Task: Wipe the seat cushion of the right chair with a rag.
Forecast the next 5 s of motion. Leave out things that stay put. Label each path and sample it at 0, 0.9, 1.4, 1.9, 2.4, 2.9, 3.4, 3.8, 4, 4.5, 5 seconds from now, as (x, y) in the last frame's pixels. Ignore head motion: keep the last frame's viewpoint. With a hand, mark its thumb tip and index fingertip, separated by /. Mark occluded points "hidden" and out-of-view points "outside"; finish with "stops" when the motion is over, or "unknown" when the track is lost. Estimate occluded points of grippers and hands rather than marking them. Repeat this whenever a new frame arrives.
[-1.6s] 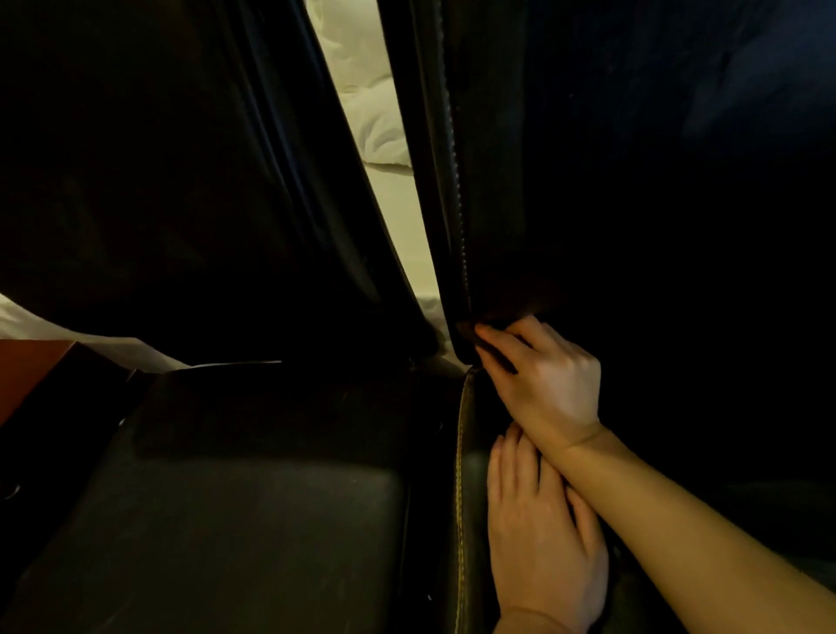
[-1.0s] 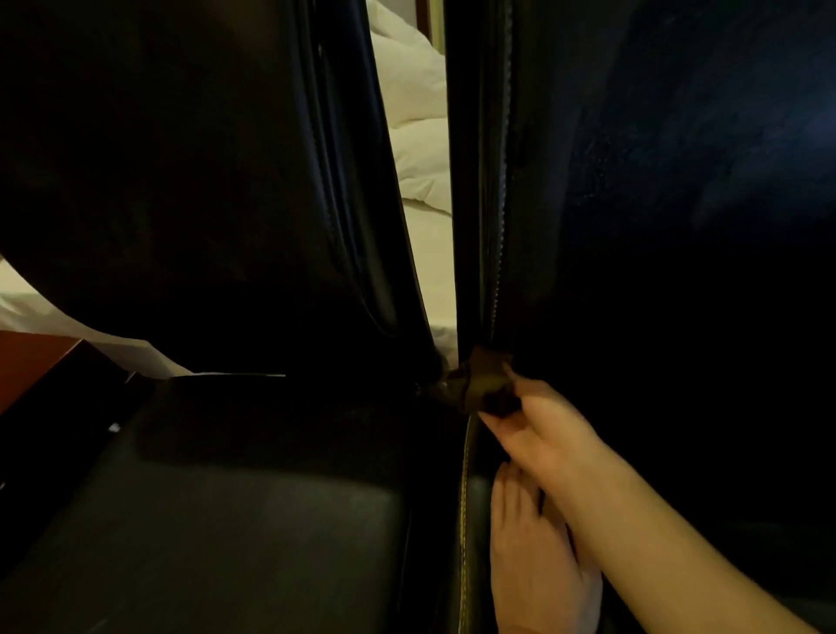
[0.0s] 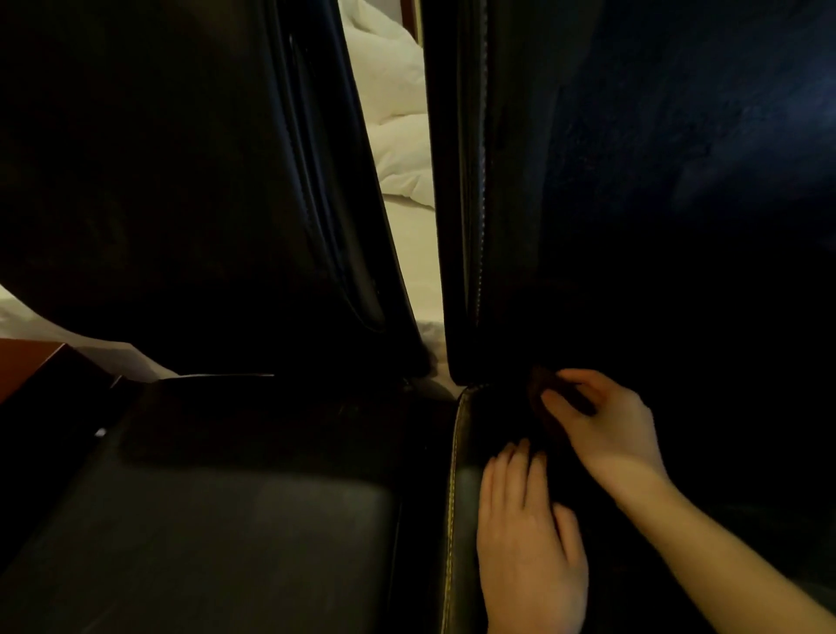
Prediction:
dark brown rag: (551, 395) (504, 400) (491, 384) (469, 396) (468, 392) (456, 394) (453, 468) (464, 397) (459, 448) (448, 429) (495, 389)
left hand: (440, 383)/(435, 345) (506, 485)/(486, 426) (506, 485)/(471, 461) (504, 485)/(476, 467) (443, 484)/(447, 454) (439, 480)/(443, 447) (438, 494)/(445, 463) stops
right hand: (548, 392)/(556, 373) (509, 398)/(495, 359) (489, 388)/(483, 362) (478, 401)/(458, 373) (474, 400)/(460, 368) (464, 399)/(448, 370) (460, 475)/(434, 441) (468, 394)/(453, 372) (477, 464)/(449, 439) (459, 449)/(440, 429) (505, 387)/(508, 363)

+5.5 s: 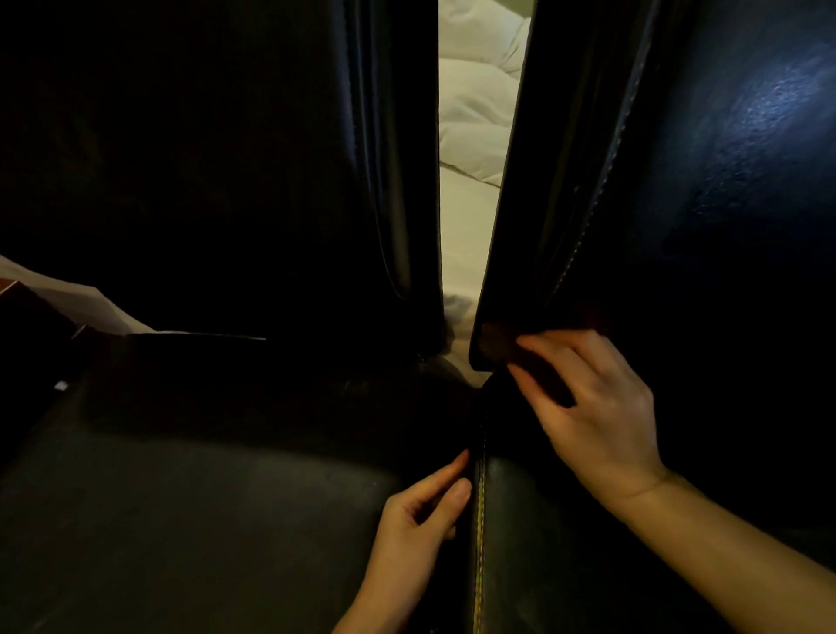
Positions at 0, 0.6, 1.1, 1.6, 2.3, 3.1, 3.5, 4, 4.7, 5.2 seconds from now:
dark brown rag: (512, 346) (524, 409) (476, 440) (474, 444) (473, 441) (474, 437) (468, 598) (466, 562) (467, 595) outside
left hand: (466, 488)/(469, 453) (463, 485)/(471, 452) (462, 579)/(465, 527) (464, 579)/(466, 534) (463, 579)/(464, 535) (463, 576)/(464, 534) (458, 581)/(458, 533) (454, 585)/(459, 538) outside/(457, 617) outside/(457, 615)
right hand: (526, 370)/(531, 338) (530, 420)/(517, 376) (483, 455)/(466, 418) (486, 445)/(467, 413) (485, 444)/(466, 418) (488, 445)/(475, 416) (504, 631)/(470, 581) (494, 597)/(471, 549) (480, 607)/(459, 553) outside

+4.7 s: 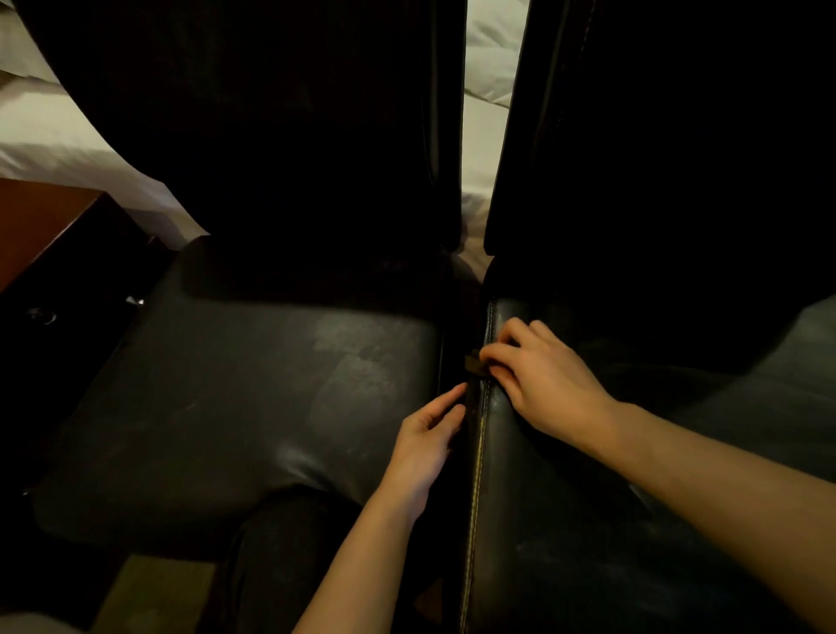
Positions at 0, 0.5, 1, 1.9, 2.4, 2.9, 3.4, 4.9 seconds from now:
dark brown rag: (479, 363) (467, 434) (453, 439) (465, 490) (469, 478) (492, 459) (468, 487) (465, 549)
left hand: (466, 406)/(472, 383) (466, 405)/(471, 386) (438, 412)/(468, 396) (468, 408)/(465, 393) (464, 411)/(463, 393) (453, 497)/(460, 472) (466, 513)/(473, 503) (447, 521)/(470, 520)
right hand: (488, 367)/(473, 343) (483, 444)/(467, 428) (468, 457)/(432, 429) (477, 514)/(457, 489) (479, 503)/(457, 460) (502, 474)/(496, 428) (480, 516)/(470, 481) (478, 575)/(468, 538)

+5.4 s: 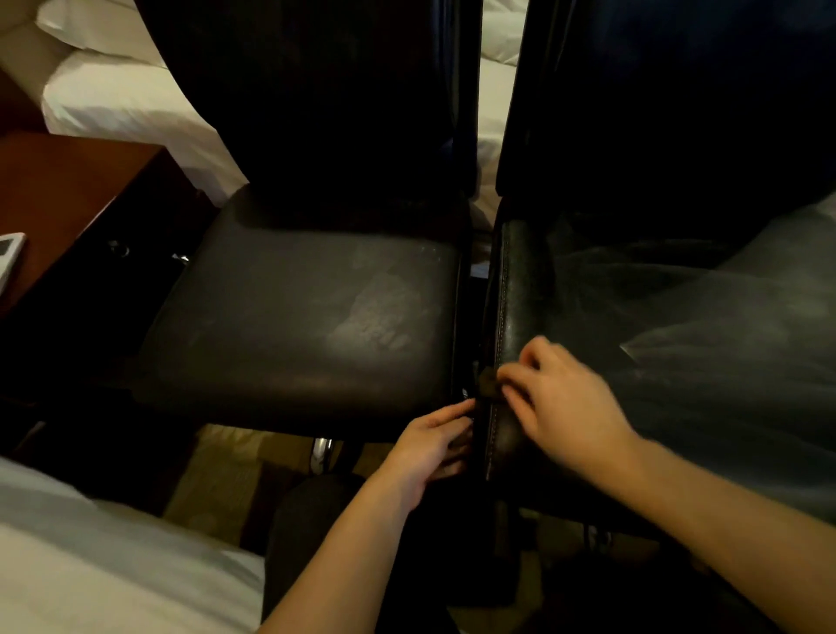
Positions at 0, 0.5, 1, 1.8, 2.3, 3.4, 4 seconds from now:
dark brown rag: (490, 383) (490, 477) (479, 468) (484, 481) (483, 460) (480, 420) (517, 389)
left hand: (466, 411)/(479, 395) (488, 425)/(480, 402) (482, 416)/(479, 404) (490, 429)/(478, 400) (487, 431)/(477, 403) (463, 390)/(483, 395) (490, 355)/(481, 340)
right hand: (502, 395)/(497, 380) (496, 512)/(487, 483) (492, 504)/(482, 474) (516, 540)/(473, 494) (487, 505)/(468, 461) (489, 447)/(479, 427) (522, 410)/(507, 387)

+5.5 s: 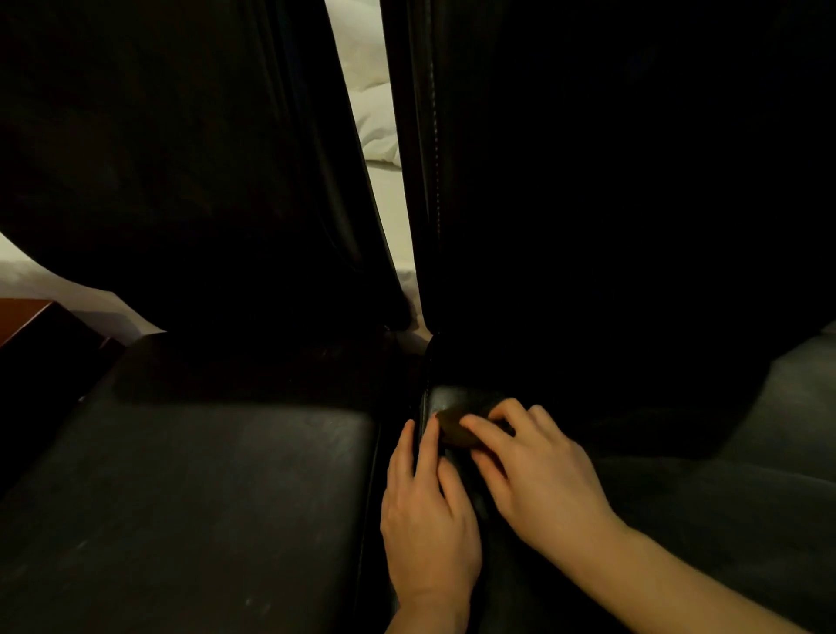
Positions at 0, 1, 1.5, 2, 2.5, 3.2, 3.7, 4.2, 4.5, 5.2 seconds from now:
dark brown rag: (460, 427) (495, 326) (531, 323) (548, 373) (537, 425) (552, 419) (734, 376) (507, 340) (663, 325) (760, 354)
left hand: (444, 455)/(436, 407) (443, 450)/(443, 400) (450, 448)/(437, 395) (509, 446)/(496, 395) (500, 447)/(494, 405) (502, 448)/(501, 413) (511, 446)/(509, 414) stops
right hand: (476, 467)/(468, 421) (508, 325)/(499, 303) (541, 332)/(526, 310) (567, 390)/(545, 356) (530, 489)/(513, 435) (558, 469)/(562, 430) (746, 396)/(745, 364) (513, 344)/(513, 318) (678, 328)/(672, 310) (780, 361)/(766, 337)

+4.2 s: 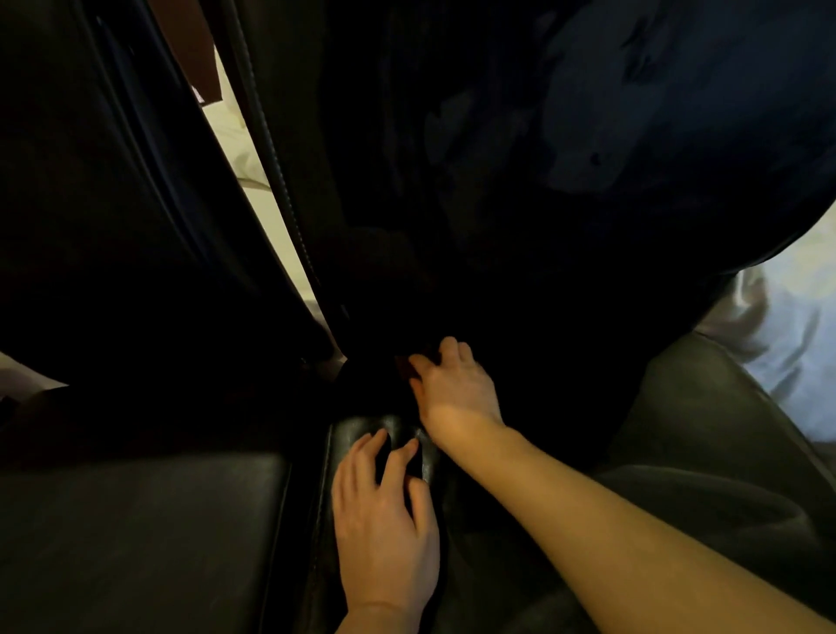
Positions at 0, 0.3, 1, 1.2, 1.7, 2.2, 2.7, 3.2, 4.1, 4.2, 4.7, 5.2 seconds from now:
dark brown rag: (410, 366) (554, 338) (636, 358) (635, 362) (632, 381) (602, 446) (704, 437) (652, 326) (751, 362) (781, 395) (715, 327) (820, 446)
left hand: (410, 476)/(413, 442) (407, 475)/(413, 442) (414, 479)/(413, 446) (474, 447)/(473, 408) (495, 445)/(508, 413) (486, 445)/(504, 416) (636, 426)/(629, 379) (627, 433)/(623, 398) (621, 431)/(618, 400) (625, 434)/(620, 398) (620, 434)/(617, 400) (629, 436)/(622, 397)
right hand: (414, 370)/(416, 344) (564, 340)/(561, 323) (650, 363)/(640, 341) (641, 376)/(635, 362) (646, 400)/(637, 374) (620, 481)/(604, 445) (723, 476)/(700, 426) (663, 329)/(647, 311) (749, 375)/(732, 352) (777, 411)/(754, 384) (719, 336)/(701, 327) (815, 474)/(787, 435)

